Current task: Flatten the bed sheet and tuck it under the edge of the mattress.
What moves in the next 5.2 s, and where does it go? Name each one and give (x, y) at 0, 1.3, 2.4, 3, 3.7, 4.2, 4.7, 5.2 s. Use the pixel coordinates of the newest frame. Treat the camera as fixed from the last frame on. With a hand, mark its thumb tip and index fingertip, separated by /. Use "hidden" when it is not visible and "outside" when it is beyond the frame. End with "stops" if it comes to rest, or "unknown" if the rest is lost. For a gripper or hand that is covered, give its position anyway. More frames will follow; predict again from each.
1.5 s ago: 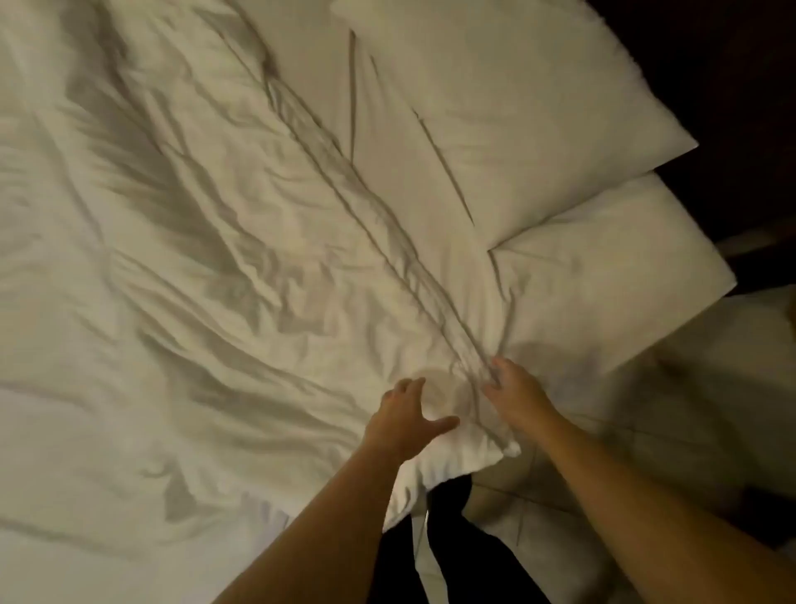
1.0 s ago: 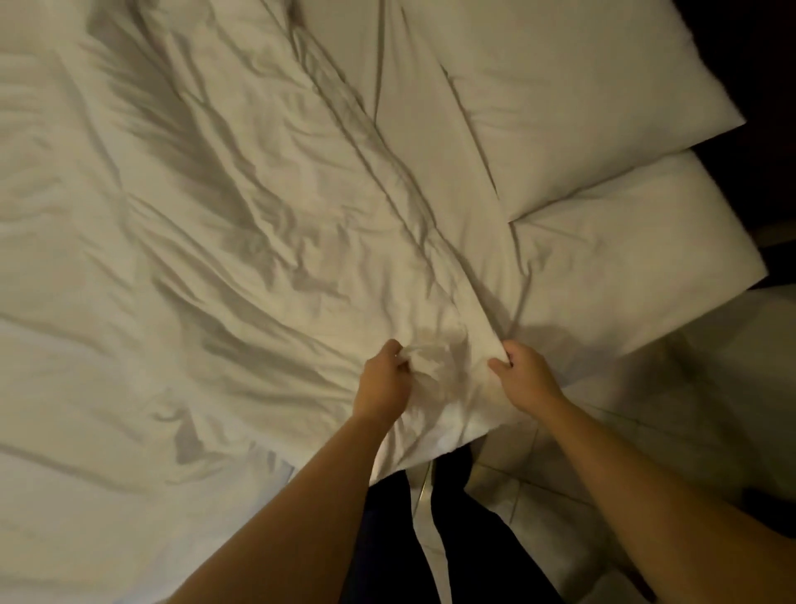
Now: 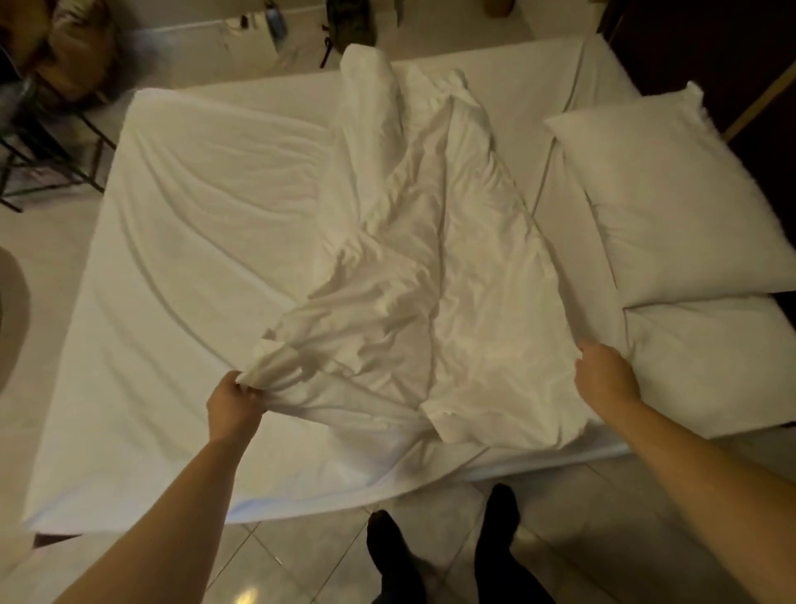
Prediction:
white top sheet: (417, 268) (399, 277) (424, 281) (402, 293) (340, 290) (319, 313) (336, 324) (328, 330)
left hand: (258, 400)/(256, 393) (156, 424)/(163, 424) (217, 391)/(212, 373) (174, 382)/(165, 389) outside outside (59, 520)/(61, 479) (7, 546)/(27, 523)
right hand: (583, 363)/(580, 351) (555, 406)/(536, 390) (334, 406)/(354, 375) (332, 403)/(338, 396) (196, 413)/(204, 405) (167, 453)/(185, 442) (150, 506)/(158, 461) (166, 520)/(163, 508)

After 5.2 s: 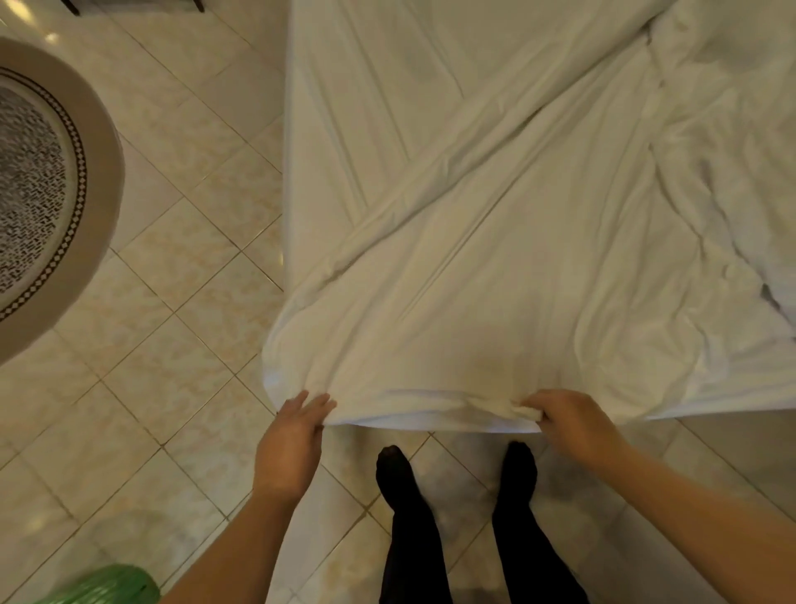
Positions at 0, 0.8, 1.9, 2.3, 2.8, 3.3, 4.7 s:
white top sheet: (585, 218) (599, 206) (599, 206) (599, 206) (619, 197) (609, 207) (717, 183)
left hand: (313, 427)/(329, 401) (396, 374)/(390, 337) (744, 324)/(703, 292) outside/(760, 273) (789, 313)/(747, 276) (787, 312)/(758, 296) outside
right hand: (543, 416)/(517, 401) (501, 383)/(510, 334) outside outside outside outside outside

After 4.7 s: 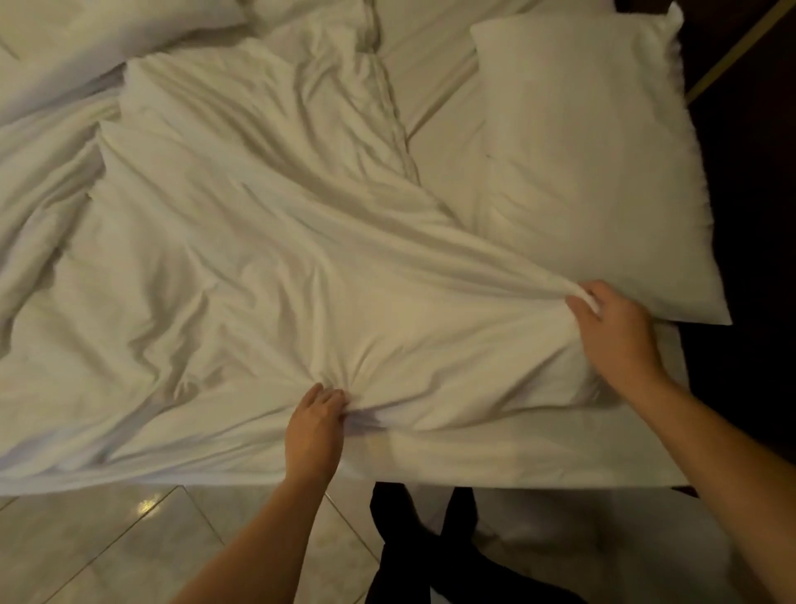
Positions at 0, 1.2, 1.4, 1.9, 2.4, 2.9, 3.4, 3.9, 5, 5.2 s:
white top sheet: (236, 237) (333, 259) (338, 249) (366, 258) (386, 227) stops
white pillow: (591, 162) (591, 162) (591, 162) (591, 162) (591, 162) (622, 109) (602, 119) (640, 74) (379, 115) (339, 164)
left hand: (343, 421)/(345, 405) (510, 486)/(505, 487) (514, 441)/(507, 421) (530, 422)/(505, 374) (509, 325)/(491, 300) (485, 261)/(459, 263) (476, 275)/(456, 259) (506, 280)/(481, 258) (323, 346)/(284, 323) (279, 360)/(244, 342)
right hand: (571, 299)/(573, 301) (780, 387)/(779, 382) (738, 368)/(746, 351) (666, 390)/(679, 351) (743, 304)/(735, 294) (688, 197)/(723, 192) (662, 194)/(686, 193) (760, 112)/(762, 112) (508, 20)/(501, 9) (411, 96)/(408, 90)

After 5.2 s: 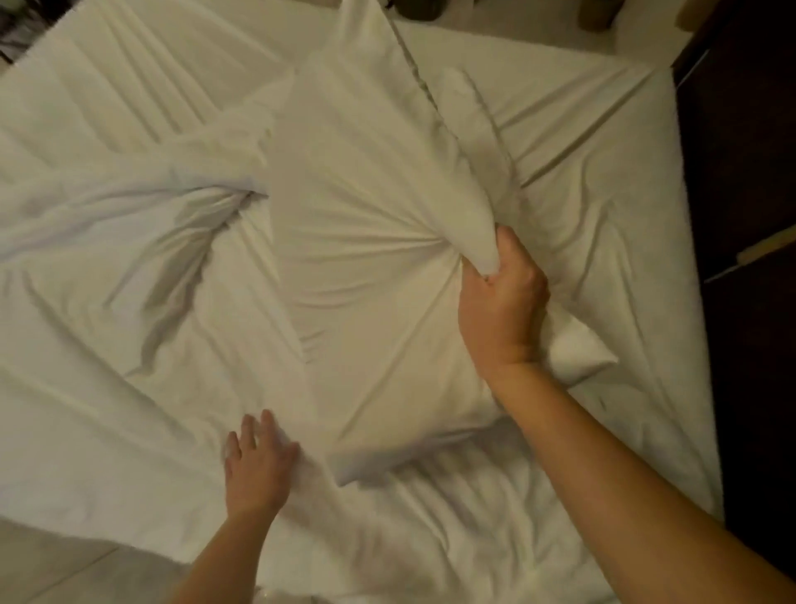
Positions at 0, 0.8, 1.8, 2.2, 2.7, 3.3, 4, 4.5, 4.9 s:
white top sheet: (205, 349) (255, 344) (365, 396) (366, 397) (425, 510) (422, 517) (276, 326) stops
white pillow: (392, 262) (413, 281) stops
left hand: (292, 442)/(262, 414) (284, 451)/(264, 425) (358, 489)/(329, 488) (370, 486)/(340, 482) (371, 497)/(350, 490) (377, 512)/(353, 493) (406, 527)/(381, 483) (241, 492)/(230, 458) (23, 455)/(22, 424)
right hand: (477, 257)/(475, 251) (557, 349)/(580, 344) (753, 323)/(762, 336) (732, 348)/(734, 357) (706, 521)/(713, 505) outside (643, 570)/(658, 522) (525, 527)/(535, 488) (282, 447)/(296, 403)

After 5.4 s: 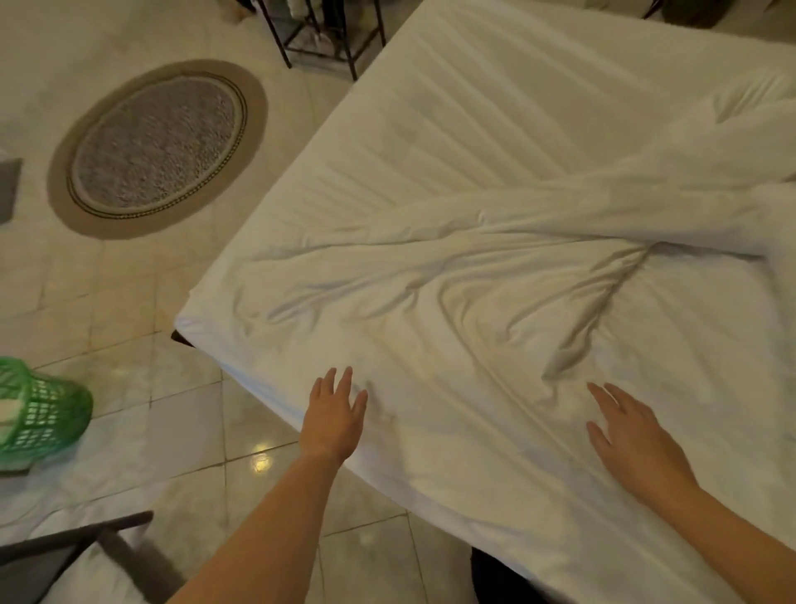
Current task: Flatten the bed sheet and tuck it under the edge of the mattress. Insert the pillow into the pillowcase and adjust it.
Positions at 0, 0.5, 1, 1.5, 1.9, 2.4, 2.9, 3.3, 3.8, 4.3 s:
white top sheet: (547, 336) (547, 336) (547, 336) (324, 283) (317, 284) (346, 276) (535, 391) stops
left hand: (361, 390)/(346, 365) (221, 314)/(216, 308) (199, 279)/(196, 269) (184, 278)/(177, 279) (150, 294)/(146, 295) (178, 285)/(181, 284) (180, 254)/(195, 254) (231, 192)/(252, 189) (295, 104)/(316, 110) (344, 58)/(366, 64)
right hand: (592, 420)/(598, 385) (392, 350)/(409, 324) (295, 360)/(319, 327) (297, 342)/(293, 344) (261, 351)/(263, 353) (238, 330)/(264, 321) (228, 302)/(255, 308) (231, 260)/(258, 268) (254, 193)/(275, 211) (293, 138)/(312, 158)

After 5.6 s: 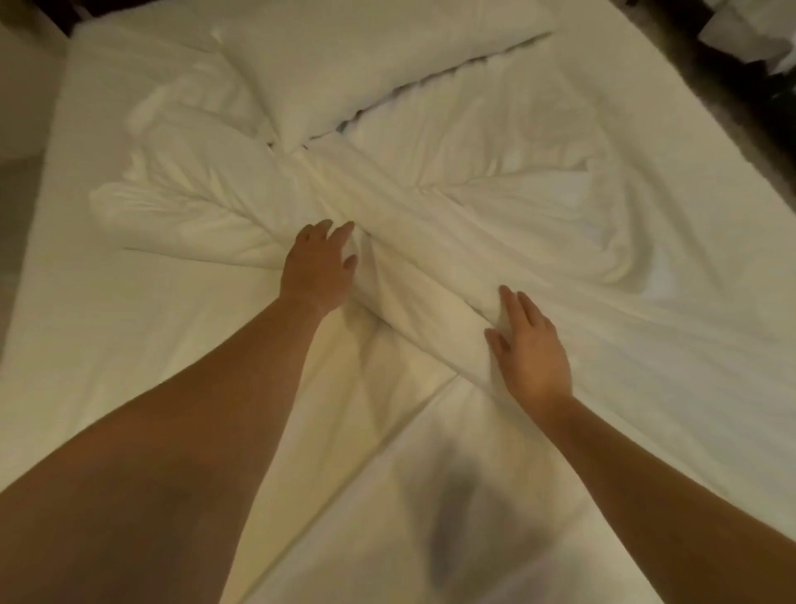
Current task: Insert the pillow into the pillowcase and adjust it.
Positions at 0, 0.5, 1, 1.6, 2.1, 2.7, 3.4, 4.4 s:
white top sheet: (498, 224) (467, 232) (458, 225) (429, 240) (397, 321) (371, 387) (349, 428) (324, 436)
left hand: (352, 254)/(345, 221) (333, 208)/(335, 181) (279, 214)/(287, 210) (116, 401)/(119, 403) outside outside outside outside
right hand: (494, 332)/(509, 292) (472, 324)/(479, 297) (469, 317)/(477, 294) (434, 405)/(429, 389) outside outside outside outside

